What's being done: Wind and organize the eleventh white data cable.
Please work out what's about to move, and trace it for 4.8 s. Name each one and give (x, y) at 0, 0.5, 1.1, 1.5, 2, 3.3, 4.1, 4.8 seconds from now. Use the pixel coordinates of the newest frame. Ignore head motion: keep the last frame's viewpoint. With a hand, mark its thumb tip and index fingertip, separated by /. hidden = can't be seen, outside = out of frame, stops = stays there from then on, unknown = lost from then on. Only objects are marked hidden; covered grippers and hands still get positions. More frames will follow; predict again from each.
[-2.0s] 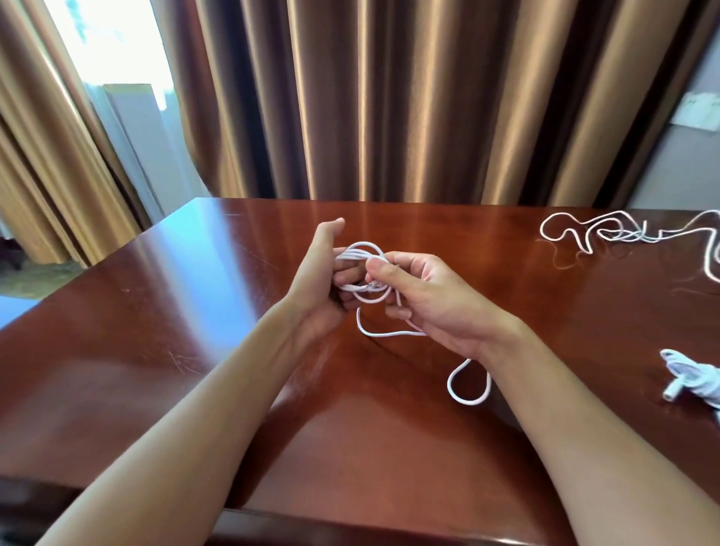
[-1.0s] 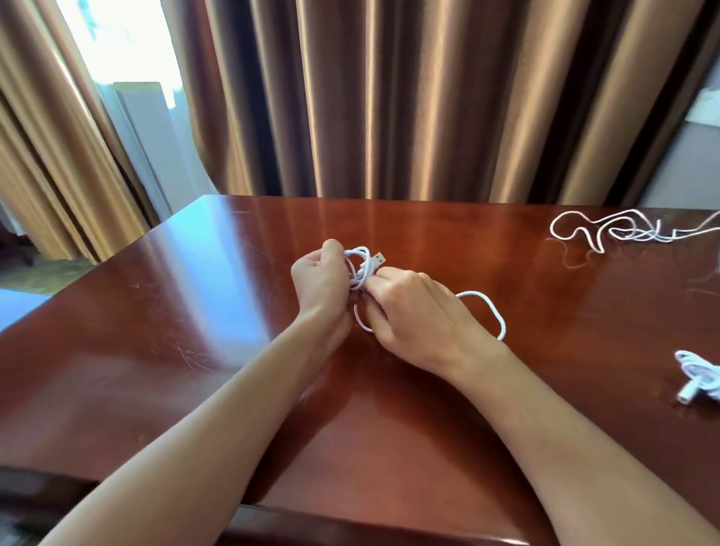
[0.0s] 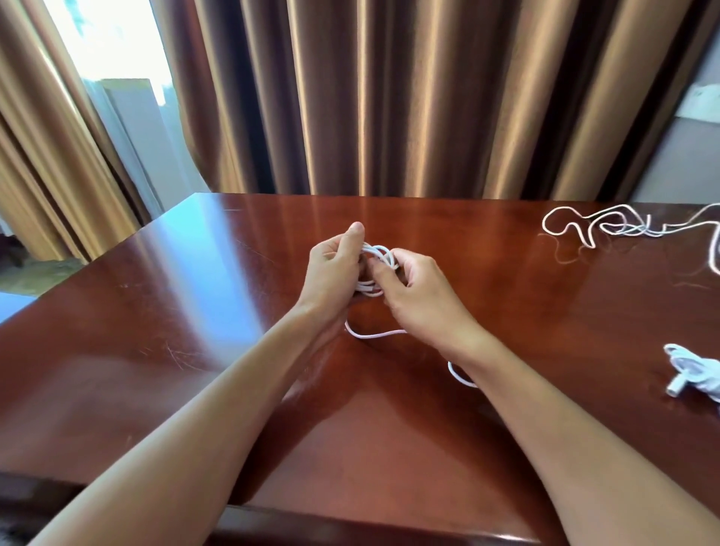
white USB data cable: (375, 268) (400, 259) (408, 266) (411, 264) (398, 262) (386, 265) (403, 280) (406, 254)
left hand: (358, 225)/(366, 256) (380, 232)/(405, 234) (416, 266)/(411, 235) (405, 254)/(413, 237) (373, 235)/(365, 271) (365, 237)/(378, 259) (387, 247)/(392, 268) (387, 235)/(391, 256)
right hand: (368, 257)/(383, 285) (405, 229)/(399, 250) (403, 238)/(391, 252) (404, 237)/(395, 250) (397, 240)/(391, 256) (388, 244)/(409, 250) (411, 236)/(426, 276) (412, 230)/(407, 232)

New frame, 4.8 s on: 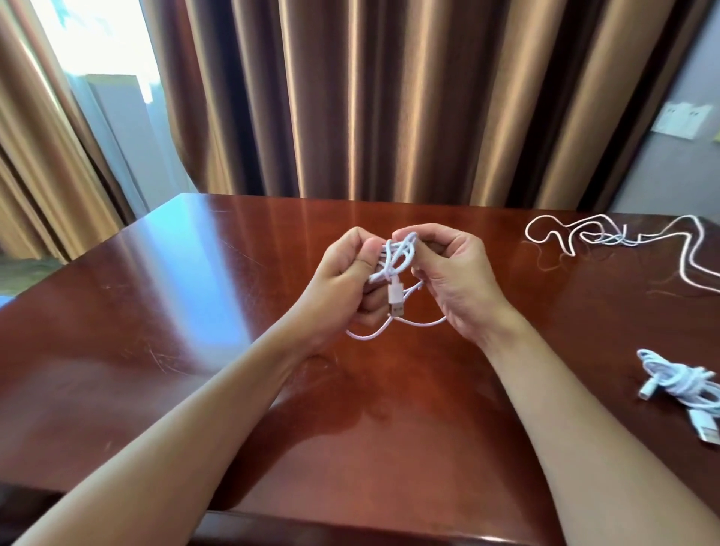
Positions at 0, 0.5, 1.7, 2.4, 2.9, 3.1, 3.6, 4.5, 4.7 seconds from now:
white USB data cable: (393, 259) (354, 250) (388, 260) (353, 254) (374, 284) (374, 246) (345, 243) (358, 285) (373, 292)
left hand: (374, 240)/(378, 260) (319, 229)/(328, 235) (372, 232)/(373, 244) (329, 222)/(330, 221) (364, 249)/(369, 245) (358, 231)/(360, 227) (315, 222)/(318, 221) (346, 257)/(351, 253) (368, 261)/(367, 262)
right hand: (398, 236)/(394, 237) (355, 286)/(342, 295) (386, 258)/(378, 271) (345, 298)/(354, 301) (405, 260)/(389, 246) (388, 272)/(375, 265) (352, 305)/(353, 303) (417, 202)/(389, 221) (446, 215)/(426, 212)

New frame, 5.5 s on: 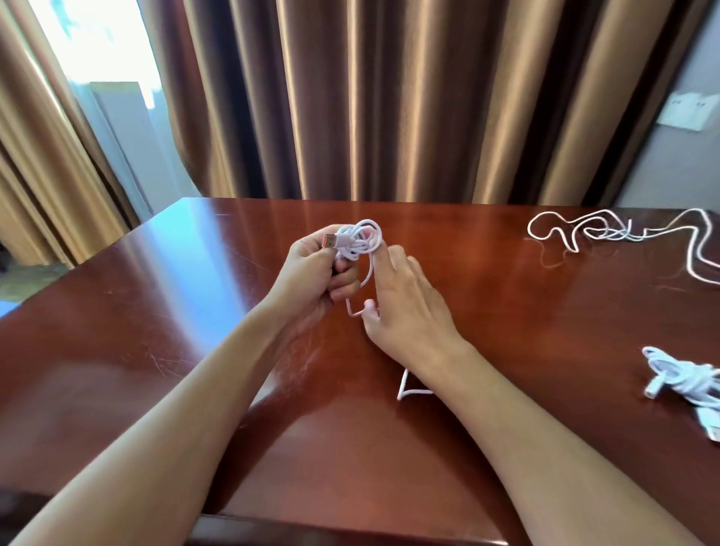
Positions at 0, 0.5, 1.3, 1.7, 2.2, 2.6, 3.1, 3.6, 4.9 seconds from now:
white USB data cable: (357, 240) (358, 258) (356, 275) (375, 305) (380, 252) (377, 235) (363, 256) (389, 268) (364, 244)
left hand: (345, 263)/(367, 247) (326, 233)/(343, 231) (337, 247)/(343, 241) (365, 279)/(368, 272) (369, 268)/(376, 240) (368, 238)/(375, 239) (359, 255)/(352, 254) (375, 266)/(376, 262) (347, 246)/(347, 239)
right hand: (368, 297)/(366, 234) (361, 273)/(349, 289) (357, 292)/(381, 294) (378, 266)/(370, 263) (382, 252)/(382, 258) (371, 273)/(366, 271) (372, 274)/(390, 277) (400, 262)/(383, 269) (366, 279)/(378, 294)

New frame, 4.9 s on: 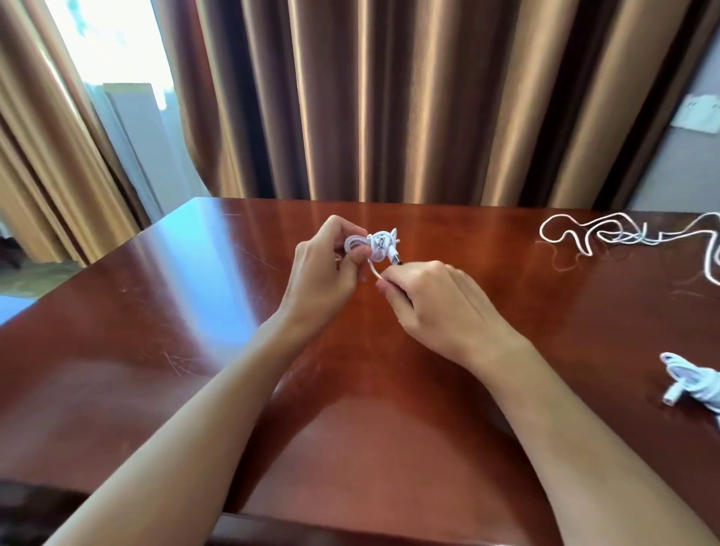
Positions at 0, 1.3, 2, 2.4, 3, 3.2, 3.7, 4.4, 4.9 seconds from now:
white USB data cable: (377, 245) (368, 241) (407, 266) (364, 245) (413, 291) (416, 292) (374, 225) (384, 244) (390, 244)
left hand: (360, 247)/(359, 240) (352, 245)/(352, 244) (390, 265)/(391, 263) (348, 247)/(349, 242) (388, 285)/(398, 275) (392, 280)/(402, 273) (354, 235)/(365, 235) (379, 238)/(387, 234) (378, 242)/(386, 233)
right hand: (378, 280)/(391, 295) (379, 277)/(375, 283) (418, 260)/(406, 258) (372, 288)/(362, 277) (416, 228)/(410, 234) (408, 252)/(405, 255) (384, 262)/(400, 261) (398, 239)/(396, 210) (389, 249)/(388, 251)

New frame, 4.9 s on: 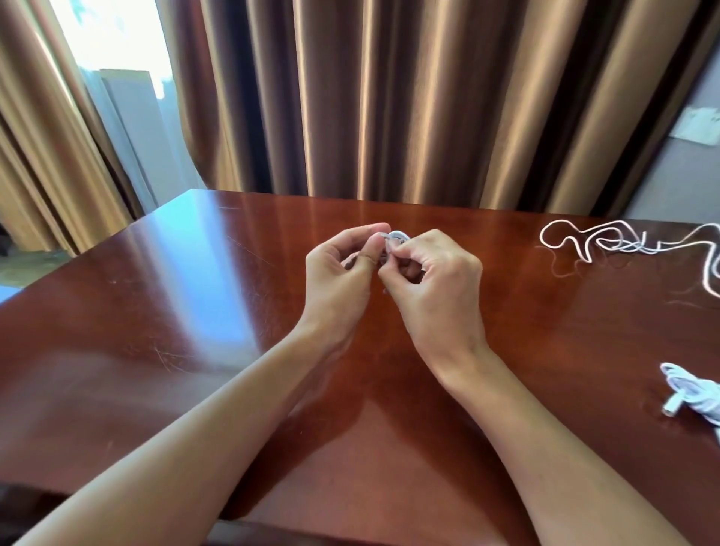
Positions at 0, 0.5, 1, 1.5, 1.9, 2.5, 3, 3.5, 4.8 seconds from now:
white USB data cable: (393, 243) (397, 247) (402, 259) (396, 262) (377, 264) (397, 261) (406, 277) (459, 294) (719, 471)
left hand: (380, 241)/(388, 232) (377, 244)/(397, 235) (407, 266)/(396, 248) (395, 269)/(368, 258) (382, 265)/(355, 267) (382, 258)/(357, 250) (396, 268)/(392, 261) (410, 275)/(438, 271) (644, 348)/(656, 358)
right hand: (391, 249)/(391, 251) (385, 253)/(404, 215) (394, 263)/(394, 250) (393, 277)/(384, 236) (385, 278)/(371, 254) (383, 264)/(394, 238) (401, 247)/(384, 265) (455, 265)/(439, 276) outside

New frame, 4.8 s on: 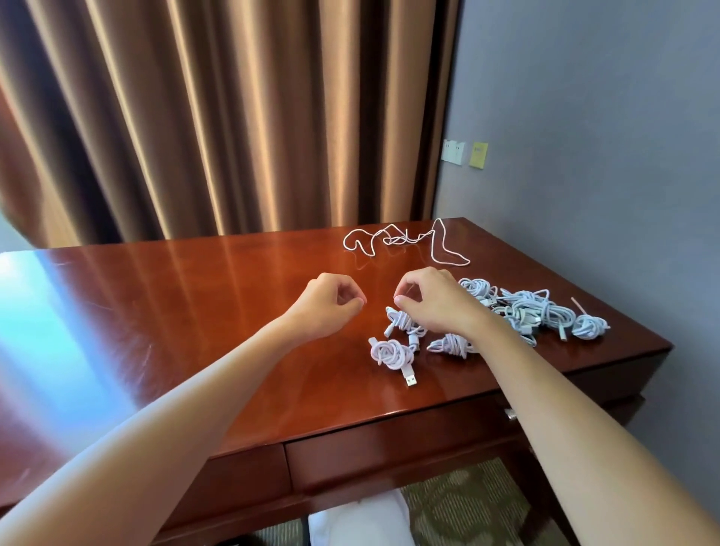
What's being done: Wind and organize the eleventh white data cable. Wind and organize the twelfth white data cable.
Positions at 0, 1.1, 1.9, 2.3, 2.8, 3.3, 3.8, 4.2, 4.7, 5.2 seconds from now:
thin white data cable: (405, 239) (415, 234) (263, 257) (236, 279) (258, 318) (270, 288) (281, 271) (249, 289) (230, 300) (220, 285)
left hand: (360, 300)/(365, 303) (413, 233)/(413, 236) (162, 142)/(171, 170) (93, 196)/(76, 211) (101, 251)/(109, 262) (252, 290)/(263, 291) (309, 286)/(298, 274) (237, 248)/(239, 262) (215, 254)/(220, 265) (216, 255)/(210, 229)
right hand: (397, 296)/(395, 303) (424, 226)/(421, 229) (290, 167)/(294, 174) (353, 202)/(347, 213) (361, 203)/(347, 232) (312, 262)/(320, 260) (308, 280)/(311, 281) (279, 293)/(289, 294) (241, 311)/(253, 324) (252, 239)/(249, 259)

